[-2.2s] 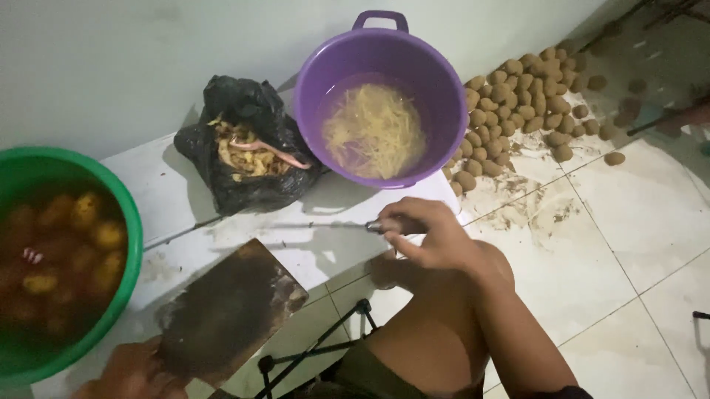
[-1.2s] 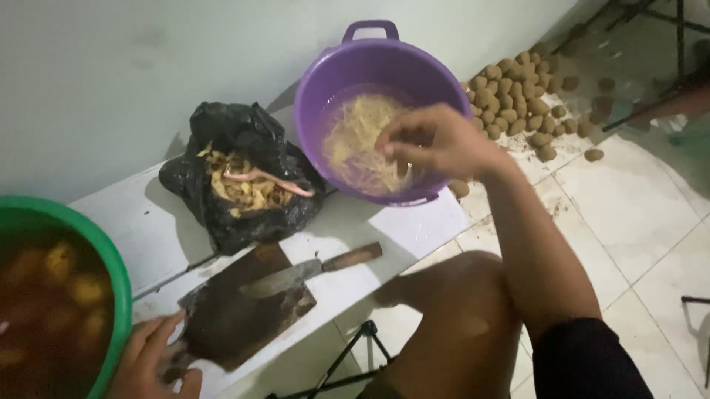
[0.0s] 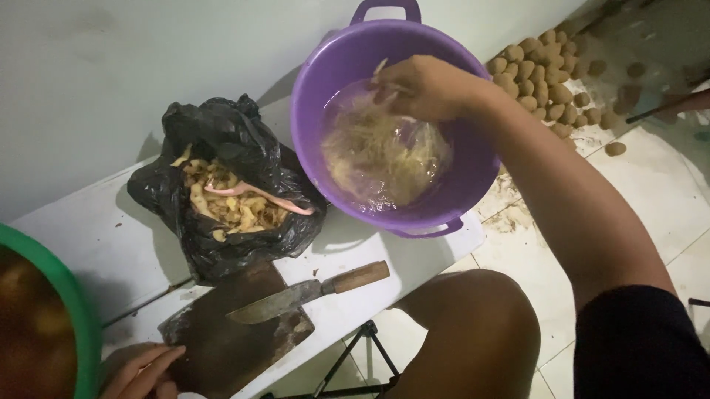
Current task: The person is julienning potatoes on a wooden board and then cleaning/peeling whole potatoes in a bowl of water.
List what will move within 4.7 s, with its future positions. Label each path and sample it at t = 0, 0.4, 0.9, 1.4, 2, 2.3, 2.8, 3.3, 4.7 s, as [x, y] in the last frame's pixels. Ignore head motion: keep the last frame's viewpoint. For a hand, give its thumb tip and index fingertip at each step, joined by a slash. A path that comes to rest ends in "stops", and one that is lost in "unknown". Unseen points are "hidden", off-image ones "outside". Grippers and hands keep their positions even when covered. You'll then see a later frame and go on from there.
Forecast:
right hand: [389, 107]/[370, 98] [393, 123]/[367, 125] [399, 105]/[363, 98] [412, 166]/[390, 133] [397, 121]/[393, 134] [393, 101]/[398, 126] [406, 92]/[401, 87] [392, 130]/[362, 122] [360, 100]/[368, 107]

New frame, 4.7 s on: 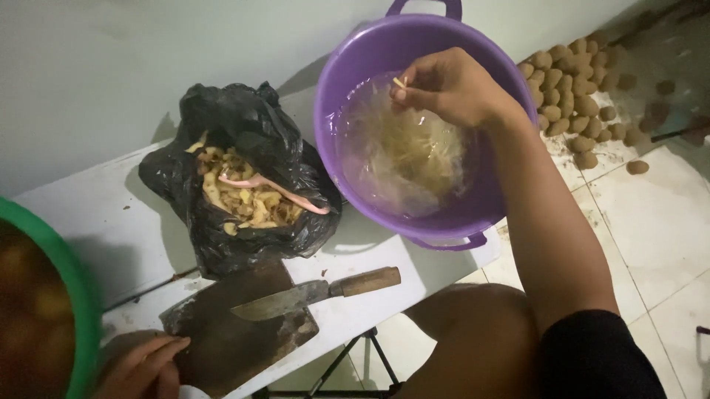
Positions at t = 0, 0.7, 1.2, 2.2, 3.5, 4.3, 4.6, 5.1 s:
julienned potato strips: [408, 146] [394, 153] [401, 138] [397, 143] [396, 144] [397, 143] [391, 139] [384, 144]
left hand: [168, 377]/[190, 347] [163, 373]/[187, 349] [164, 376]/[183, 347] [172, 379]/[190, 349] [166, 384]/[188, 351] [166, 382]/[187, 349] [161, 385]/[191, 354] [174, 355]/[191, 345]
right hand: [391, 95]/[399, 103] [404, 157]/[404, 141] [404, 108]/[412, 116] [397, 124]/[428, 142] [407, 110]/[376, 101] [388, 103]/[432, 126] [409, 121]/[403, 105] [404, 147]/[398, 149]

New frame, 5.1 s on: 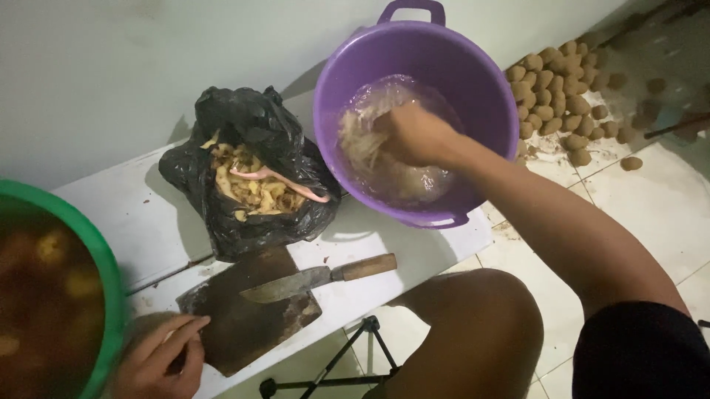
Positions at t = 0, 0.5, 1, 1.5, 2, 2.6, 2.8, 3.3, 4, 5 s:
julienned potato strips: [377, 142] [415, 146] [410, 140] [401, 152] [409, 144] [361, 163] stops
toothbrush with red and white bristles: hidden hidden hidden outside outside outside outside outside outside [51, 292]
left hand: [190, 330]/[206, 321] [381, 160]/[377, 130] [384, 132]/[390, 119] [389, 165]/[388, 146] [404, 105]/[411, 130] [296, 166]/[287, 137] outside outside outside outside
right hand: [395, 144]/[390, 145] [438, 136]/[421, 106] [423, 126]/[419, 112] [433, 143]/[431, 148] [456, 142]/[436, 142] [421, 132]/[414, 129] [325, 136]/[319, 133] outside/[16, 342] outside/[8, 287] [47, 285]/[56, 277]

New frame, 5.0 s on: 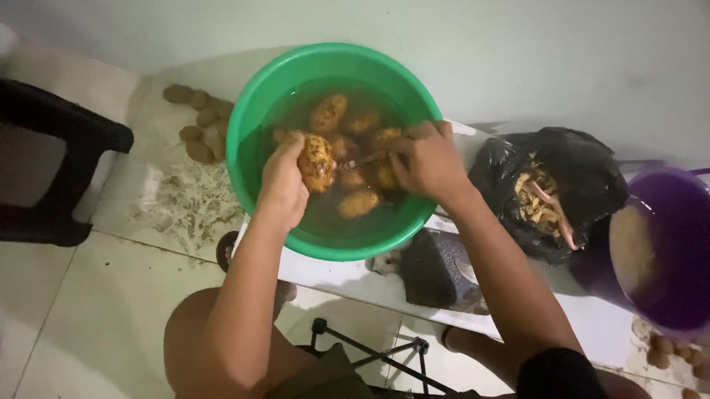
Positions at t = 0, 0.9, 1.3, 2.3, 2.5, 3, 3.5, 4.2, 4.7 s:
toothbrush with red and white bristles: [366, 160] [372, 160] [362, 165] [351, 167] [355, 162] [364, 151] [364, 148] [377, 150] [367, 153]
whole yellow potato: [316, 163] [330, 184] [334, 181] [334, 182] [332, 181] [332, 180] [328, 179] [321, 170] [333, 177]
left hand: [299, 131]/[311, 138] [330, 153]/[339, 170] [333, 147]/[343, 165] [333, 151]/[342, 168] [329, 148]/[340, 166] [334, 148]/[341, 167] [327, 148]/[337, 167] [312, 138]/[317, 154] [334, 146]/[344, 163]
right hand: [391, 159]/[396, 158] [382, 150]/[389, 150] [376, 151]/[383, 151] [369, 149]/[371, 151] [370, 144]/[374, 148] [382, 134]/[389, 138] [384, 131]/[390, 133] [397, 132]/[404, 134] [389, 134]/[396, 133]

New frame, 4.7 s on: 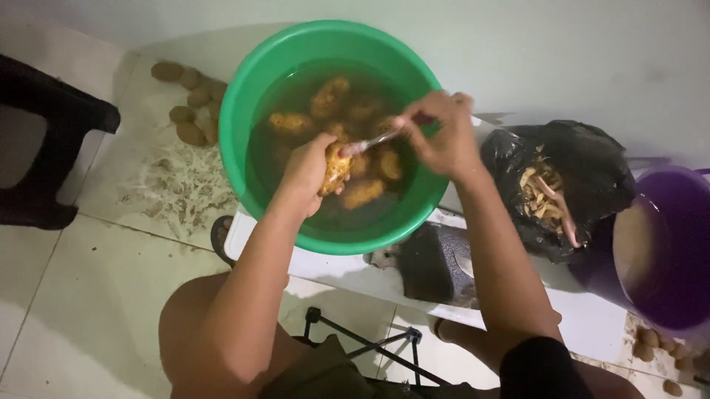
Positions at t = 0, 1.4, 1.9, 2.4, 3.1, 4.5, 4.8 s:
toothbrush with red and white bristles: [372, 142] [354, 168] [372, 147] [355, 171] [367, 154] [360, 169] [364, 141]
whole yellow potato: [334, 167] [339, 159] [338, 165] [342, 160] [338, 167] [318, 147] [342, 168]
left hand: [336, 134]/[346, 153] [339, 127]/[345, 146] [342, 130]/[357, 151] [341, 132]/[346, 153] [350, 133]/[354, 153] [305, 114]/[320, 128] [343, 123]/[356, 137]
right hand: [396, 123]/[403, 122] [369, 143]/[375, 147] [395, 122]/[399, 124] [367, 146]/[372, 150] [380, 126]/[385, 135] [378, 148]/[394, 144] [376, 126]/[390, 124]

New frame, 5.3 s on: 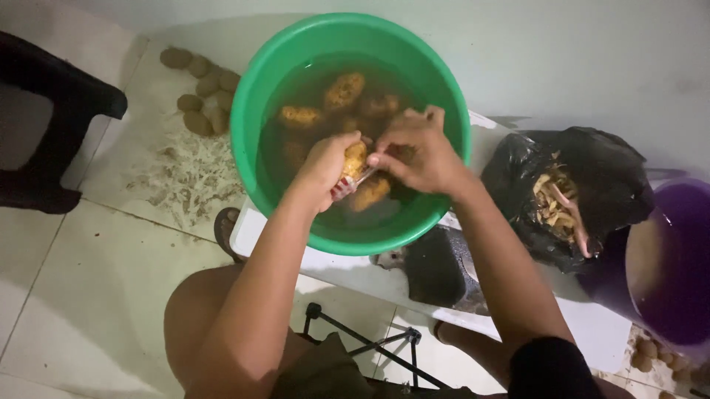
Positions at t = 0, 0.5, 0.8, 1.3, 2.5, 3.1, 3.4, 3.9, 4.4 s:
toothbrush with red and white bristles: [357, 180] [388, 146] [378, 159] [365, 170] [377, 156] [359, 180] [378, 150] [388, 138] [385, 132]
left hand: [357, 133]/[361, 156] [355, 128]/[369, 144] [353, 129]/[368, 146] [352, 130]/[367, 149] [356, 129]/[368, 157] [359, 138]/[364, 164] [356, 125]/[374, 161] [356, 124]/[366, 159] [343, 116]/[374, 162]
right hand: [367, 160]/[380, 158] [401, 124]/[414, 123] [390, 139]/[399, 138] [376, 151]/[389, 150] [386, 131]/[397, 133] [364, 158]/[378, 158] [389, 128]/[397, 137] [407, 115]/[413, 123] [407, 105]/[413, 119]

